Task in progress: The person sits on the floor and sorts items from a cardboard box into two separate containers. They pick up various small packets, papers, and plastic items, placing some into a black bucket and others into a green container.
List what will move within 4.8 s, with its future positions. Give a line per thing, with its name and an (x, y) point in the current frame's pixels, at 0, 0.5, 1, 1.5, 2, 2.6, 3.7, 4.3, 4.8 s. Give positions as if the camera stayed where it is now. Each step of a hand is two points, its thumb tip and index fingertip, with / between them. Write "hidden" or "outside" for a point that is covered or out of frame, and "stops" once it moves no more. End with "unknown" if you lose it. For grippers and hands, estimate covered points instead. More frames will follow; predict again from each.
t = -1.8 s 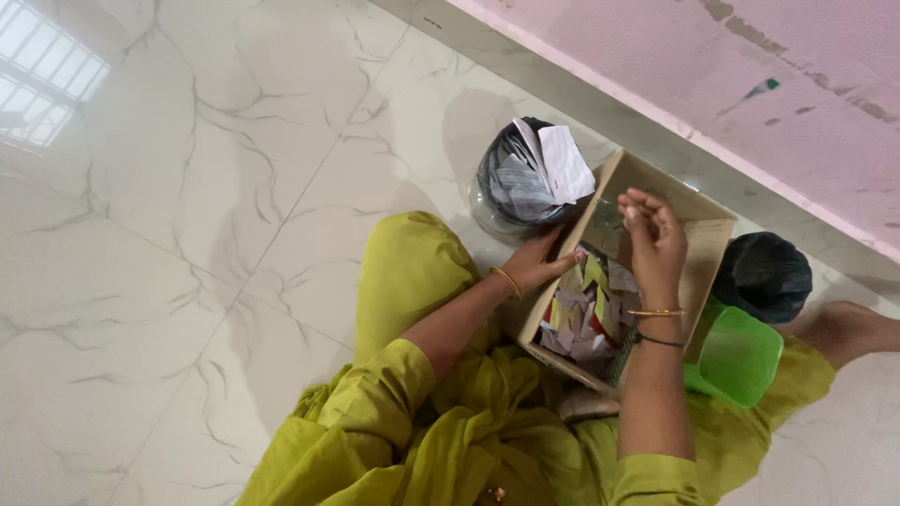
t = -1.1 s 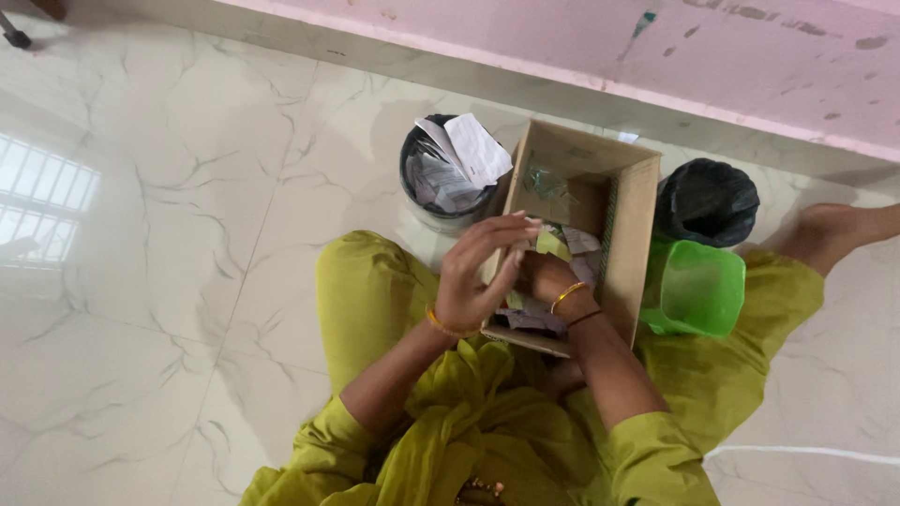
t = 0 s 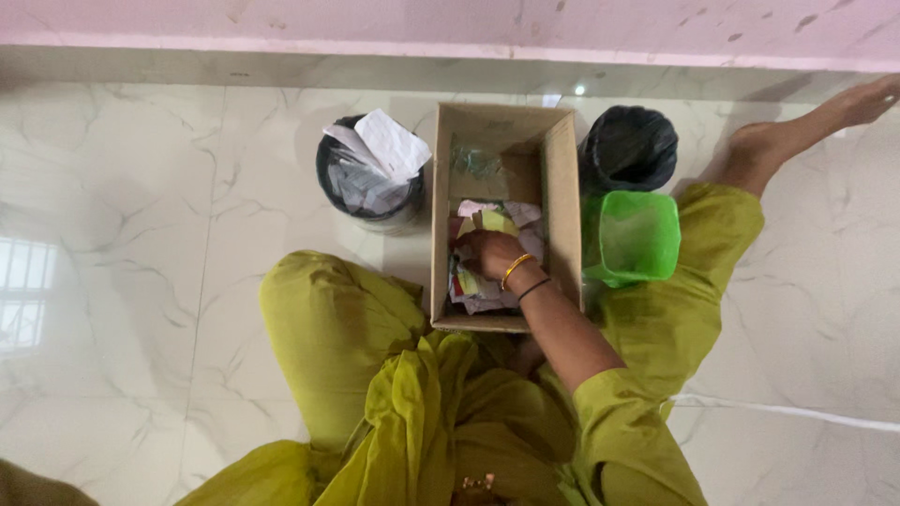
cardboard box: (505, 216) (505, 216) (505, 216) (505, 216) (502, 201) (528, 199) (506, 199) stops
white and red-yellow paper scraps: hidden hidden hidden (503, 202) (496, 140) (367, 155) (364, 165) stops
left hand: (352, 445)/(361, 406) (326, 449)/(337, 402) (324, 387)/(330, 334) (469, 194)/(472, 154) (451, 207)/(430, 141) (483, 212)/(479, 189) (452, 209)/(432, 147) stops
right hand: (465, 268)/(455, 249) (467, 261)/(459, 242) (480, 236)/(479, 217) (488, 229)/(482, 214) (515, 148)/(521, 153) (379, 184)/(387, 171) (510, 224)/(505, 203) (519, 197)/(527, 191) (512, 214)/(511, 191)

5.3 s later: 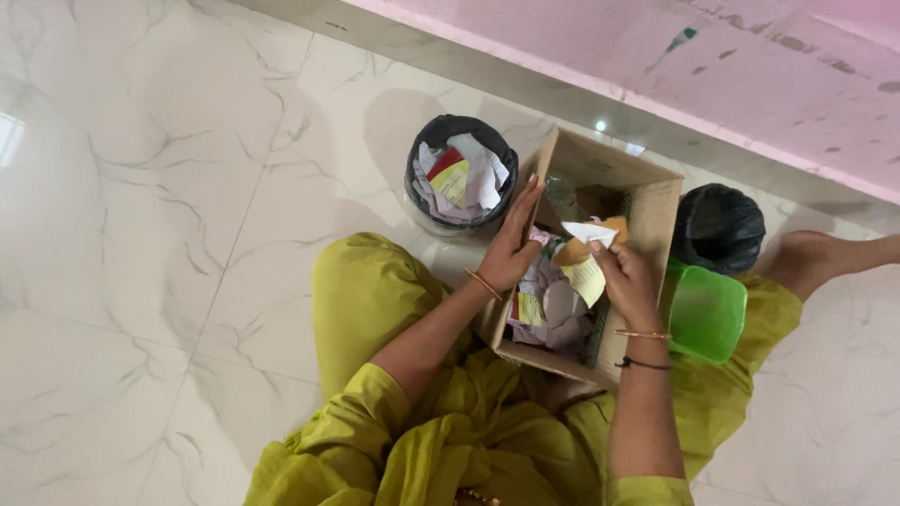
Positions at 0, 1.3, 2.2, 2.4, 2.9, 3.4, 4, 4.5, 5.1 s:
bunch of yellow, brown and white paper scraps: (585, 267) (561, 255) (573, 166) (520, 154) (459, 170) (446, 169) stops
white and brown paper scrap: (593, 232) (544, 215) hidden hidden hidden (554, 217) (572, 213) (543, 181) (483, 186)
left hand: (533, 245)/(542, 185) (535, 216)/(543, 216) (555, 233)/(546, 220) (548, 237)/(542, 197) (551, 237)/(538, 192) (544, 221)/(546, 213) (538, 215)/(548, 226) (545, 232)/(546, 214) (544, 236)/(534, 195)
right hand: (594, 244)/(590, 259) (557, 264)/(559, 254) (565, 178)/(582, 151) (494, 182)/(501, 136) (475, 192)/(463, 165) (546, 225)/(558, 193) (580, 215)/(581, 194) (553, 185)/(555, 155) (470, 209)/(482, 159)

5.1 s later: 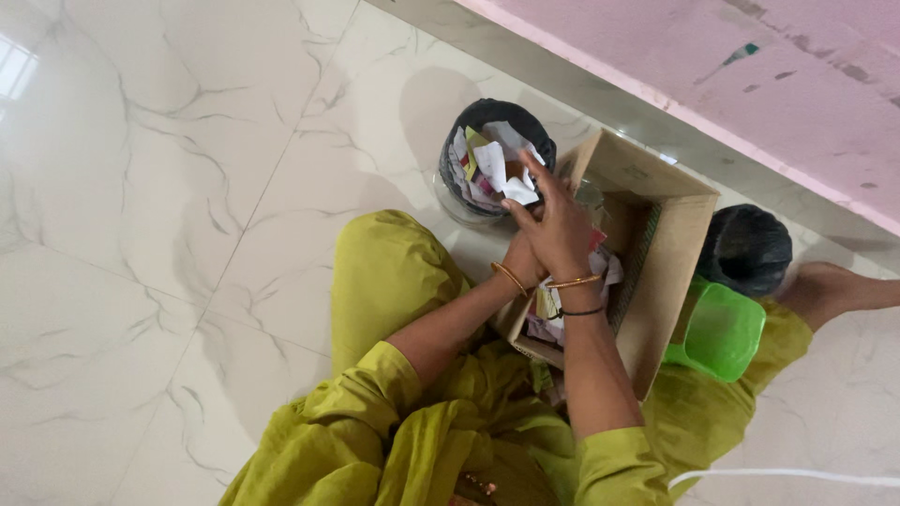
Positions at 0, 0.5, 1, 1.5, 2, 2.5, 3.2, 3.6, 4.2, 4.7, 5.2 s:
cardboard box: (613, 256) (616, 267) (621, 265) (621, 263) (611, 257) (611, 258) (619, 265) (618, 274) (618, 276) (609, 282) (593, 278)
yellow and red printed card piece: hidden (576, 250) (570, 248) (628, 192) (490, 176) stops
white packaging card with green circle: hidden hidden hidden hidden hidden hidden hidden hidden (572, 313) (639, 322) (742, 384)
left hand: (572, 244)/(568, 201) (560, 249)/(590, 220) (561, 245)/(593, 222) (568, 244)/(588, 215) (573, 254)/(567, 199) (557, 244)/(576, 188) (559, 247)/(570, 190) (561, 248)/(570, 195) (564, 250)/(572, 194) (552, 245)/(560, 198) (545, 240)/(553, 195)
right hand: (506, 205)/(528, 156) (601, 250)/(617, 224) (577, 254)/(590, 225) (617, 213)/(667, 180) (535, 182)/(548, 138) (604, 237)/(609, 207) (533, 285)/(551, 242) (535, 283)/(565, 238) (579, 313)/(581, 289) (646, 348)/(700, 324) (737, 407)/(818, 412)

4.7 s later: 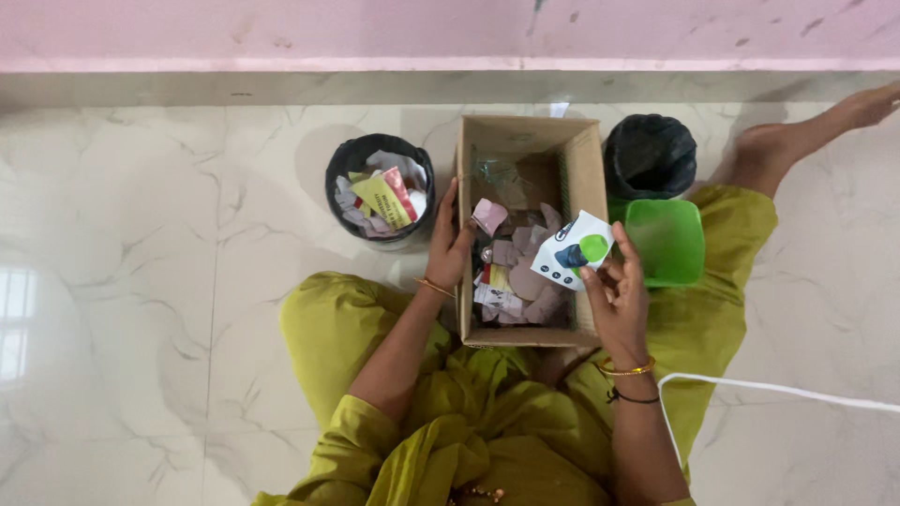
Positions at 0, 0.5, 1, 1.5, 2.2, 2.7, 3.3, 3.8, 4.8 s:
white packaging card with green circle: (574, 252) (678, 258) (635, 242) stops
small pink foil packet: (489, 215) (489, 215) (489, 215) (479, 212) (601, 190) hidden hidden hidden hidden
white printed paper slip: hidden hidden hidden hidden hidden hidden hidden (517, 236) (376, 176)
right hand: (583, 272)/(617, 228) (686, 282)/(752, 250) (638, 260)/(652, 234) (481, 254)/(471, 224) (563, 227)/(586, 188) (624, 249)/(644, 220) (523, 246)/(526, 217) (509, 247)/(496, 241) (384, 216)/(374, 181)

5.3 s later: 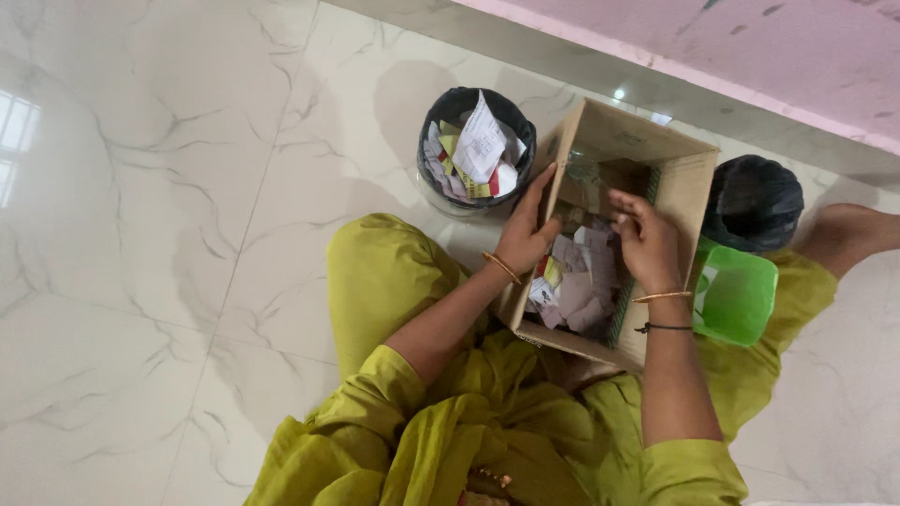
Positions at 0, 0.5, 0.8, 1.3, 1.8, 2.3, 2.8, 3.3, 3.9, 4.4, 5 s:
blue and white plastic packaging: hidden hidden hidden (584, 224) (586, 203) (579, 202) (586, 200) (578, 230) (588, 223) (713, 295) (764, 317)
right hand: (621, 218)/(614, 196) (570, 254)/(585, 221) (573, 259)/(586, 230) (634, 288)/(635, 265) (594, 246)/(605, 205) (602, 223)/(602, 196) (609, 210)/(611, 195) (586, 248)/(595, 219) (594, 239)/(612, 228) (700, 304)/(713, 302) (772, 343)/(788, 360)

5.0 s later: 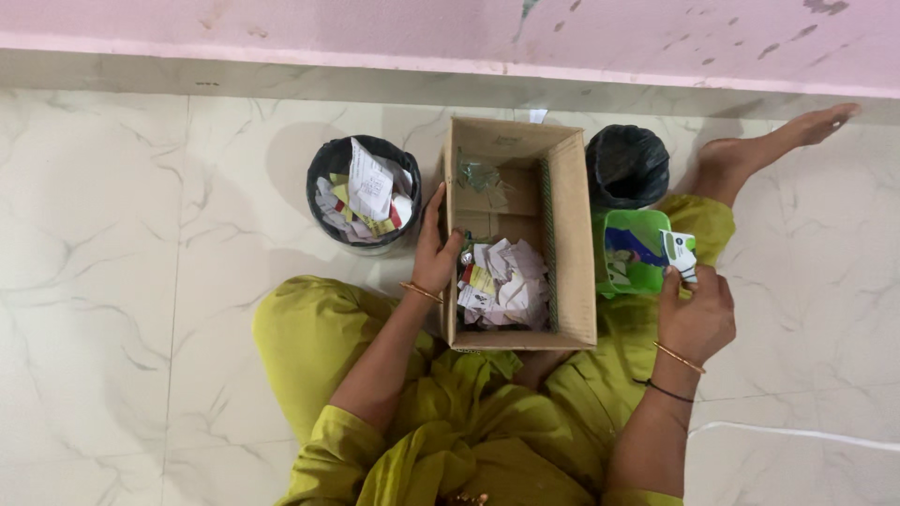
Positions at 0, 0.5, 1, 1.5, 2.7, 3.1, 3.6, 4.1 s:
blue and white plastic packaging: (658, 250) (622, 241) stops
white paper piece with a line of text: hidden hidden hidden (501, 273) (398, 195) (366, 173) stops
left hand: (458, 236)/(443, 185) (458, 234)/(441, 186) (458, 235)/(440, 187) (458, 235)/(439, 187) (459, 230)/(451, 206) (454, 230)/(433, 181) (453, 233)/(435, 184) (462, 229)/(460, 193)
right hand: (671, 270)/(688, 280) (629, 264)/(644, 240) (534, 267)/(536, 237) (500, 298)/(494, 256) (418, 221)/(411, 192) (477, 234)/(471, 211) (490, 276)/(480, 258) (494, 242)/(483, 229)

